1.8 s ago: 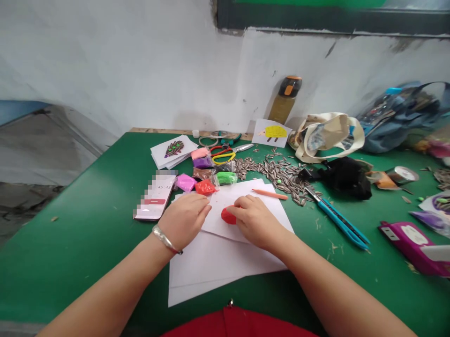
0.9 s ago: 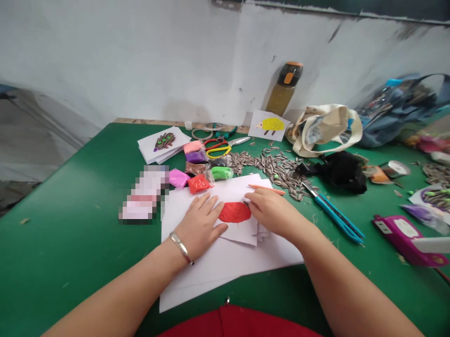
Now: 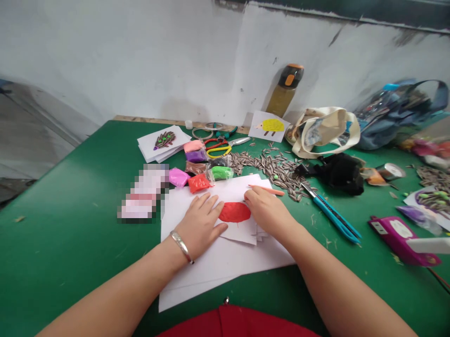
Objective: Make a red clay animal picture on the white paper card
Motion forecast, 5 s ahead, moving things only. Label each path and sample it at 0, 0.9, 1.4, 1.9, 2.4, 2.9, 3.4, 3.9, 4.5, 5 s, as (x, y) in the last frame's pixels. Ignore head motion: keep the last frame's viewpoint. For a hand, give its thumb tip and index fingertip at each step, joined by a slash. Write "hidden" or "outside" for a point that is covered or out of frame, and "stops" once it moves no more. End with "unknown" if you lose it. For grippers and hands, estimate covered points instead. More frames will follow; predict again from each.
white paper card with red clay oval: (234, 214) (234, 214) (234, 214) (234, 214) (231, 212) (225, 212) stops
right hand: (254, 200)/(249, 204) (247, 201)/(241, 205) (241, 200)/(237, 207) (252, 194)/(247, 198) (248, 200)/(245, 204) (237, 211)/(236, 215) (230, 217)/(232, 221) (229, 217)/(229, 220) (246, 204)/(245, 210) (239, 215)/(241, 220)

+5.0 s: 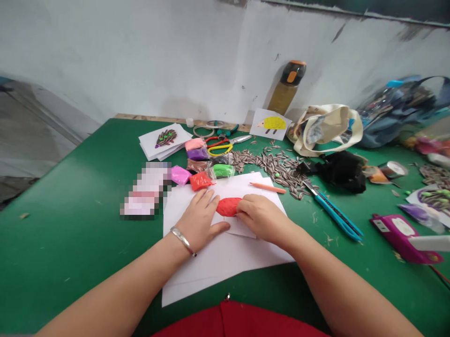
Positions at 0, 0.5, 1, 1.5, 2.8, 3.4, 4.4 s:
right hand: (241, 212)/(243, 218) (234, 214)/(236, 218) (246, 212)/(247, 218) (245, 212)/(249, 218) (248, 208)/(250, 214) (246, 210)/(250, 216) (255, 194)/(254, 195)

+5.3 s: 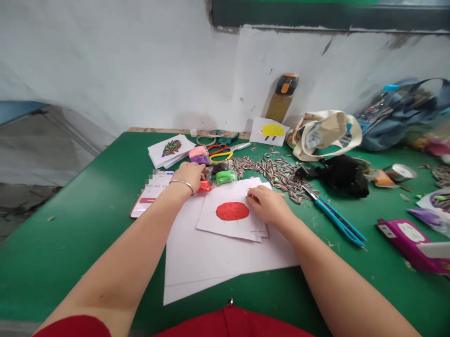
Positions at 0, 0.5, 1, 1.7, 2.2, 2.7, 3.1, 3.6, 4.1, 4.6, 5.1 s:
brown clay packet: (205, 172) (205, 170) (230, 191) (233, 199) (235, 202) (231, 200) (233, 202) stops
left hand: (201, 175)/(205, 171) (202, 175)/(204, 169) (227, 196)/(231, 183) (238, 206)/(236, 200) (239, 208)/(238, 209) (240, 206)/(238, 206) (236, 204)/(236, 208) (238, 212)/(240, 219) (239, 212)/(245, 213) (236, 209)/(242, 198) (235, 204)/(236, 194)
right hand: (253, 198)/(251, 201) (253, 198)/(250, 200) (248, 192)/(244, 194) (243, 194)/(247, 204) (246, 198)/(250, 205) (243, 201)/(247, 198) (241, 205)/(239, 196) (243, 209)/(241, 211) (241, 208)/(236, 212) (242, 206)/(238, 212) (242, 206)/(236, 208)

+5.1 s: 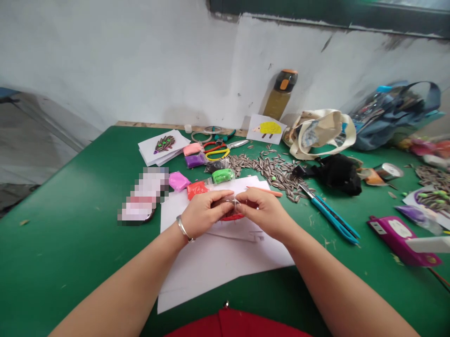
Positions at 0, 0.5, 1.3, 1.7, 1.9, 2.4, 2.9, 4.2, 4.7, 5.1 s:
brown clay packet: (230, 204) (230, 204) (228, 203) (221, 197) (215, 193) (211, 186) (205, 188) stops
red clay packet: (197, 189) (197, 189) (197, 189) (197, 189) (197, 189) (196, 174) stops
left hand: (233, 204)/(234, 194) (232, 204)/(234, 193) (237, 210)/(238, 203) (233, 202)/(231, 193) (224, 194)/(222, 183) (214, 191)/(213, 175) (233, 206)/(240, 192) (242, 205)/(237, 219) (240, 198)/(233, 220) (241, 201)/(235, 217)
right hand: (241, 206)/(234, 208) (240, 207)/(236, 211) (239, 208)/(238, 213) (247, 200)/(249, 205) (252, 186)/(251, 197) (246, 192)/(247, 196) (232, 197)/(227, 200) (236, 206)/(231, 210) (235, 205)/(228, 207) (236, 204)/(231, 209)

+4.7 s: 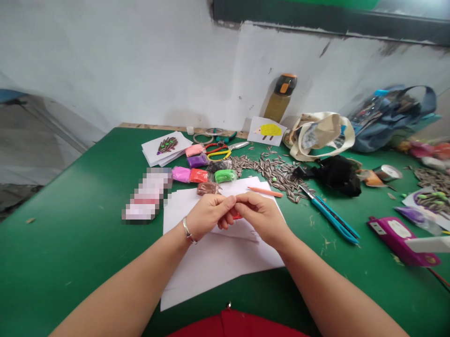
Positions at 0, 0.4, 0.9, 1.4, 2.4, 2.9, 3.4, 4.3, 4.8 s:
left hand: (242, 197)/(235, 219) (243, 199)/(237, 216) (240, 198)/(234, 211) (243, 201)/(239, 212) (237, 200)/(233, 205) (239, 201)/(235, 206) (240, 203)/(236, 208) (240, 203)/(235, 210) (238, 205)/(234, 211)
right hand: (237, 204)/(230, 206) (238, 203)/(233, 208) (239, 205)/(234, 199) (240, 204)/(235, 205) (243, 202)/(240, 203) (236, 208)/(233, 202) (243, 208)/(241, 212) (237, 207)/(234, 205) (237, 209)/(233, 210)

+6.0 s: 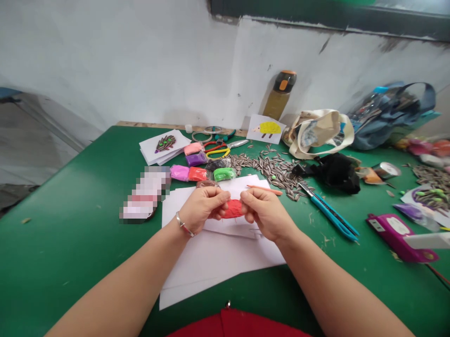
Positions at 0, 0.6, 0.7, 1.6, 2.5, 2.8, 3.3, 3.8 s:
left hand: (236, 194)/(228, 203) (235, 193)/(224, 203) (234, 190)/(223, 202) (239, 197)/(230, 207) (233, 189)/(228, 203) (234, 191)/(222, 204) (231, 186)/(226, 203) (231, 186)/(227, 202)
right hand: (243, 192)/(247, 204) (242, 196)/(243, 203) (239, 199)/(239, 203) (235, 206)/(235, 209) (238, 199)/(234, 197) (239, 198)/(245, 207) (240, 195)/(242, 204) (238, 199)/(236, 202)

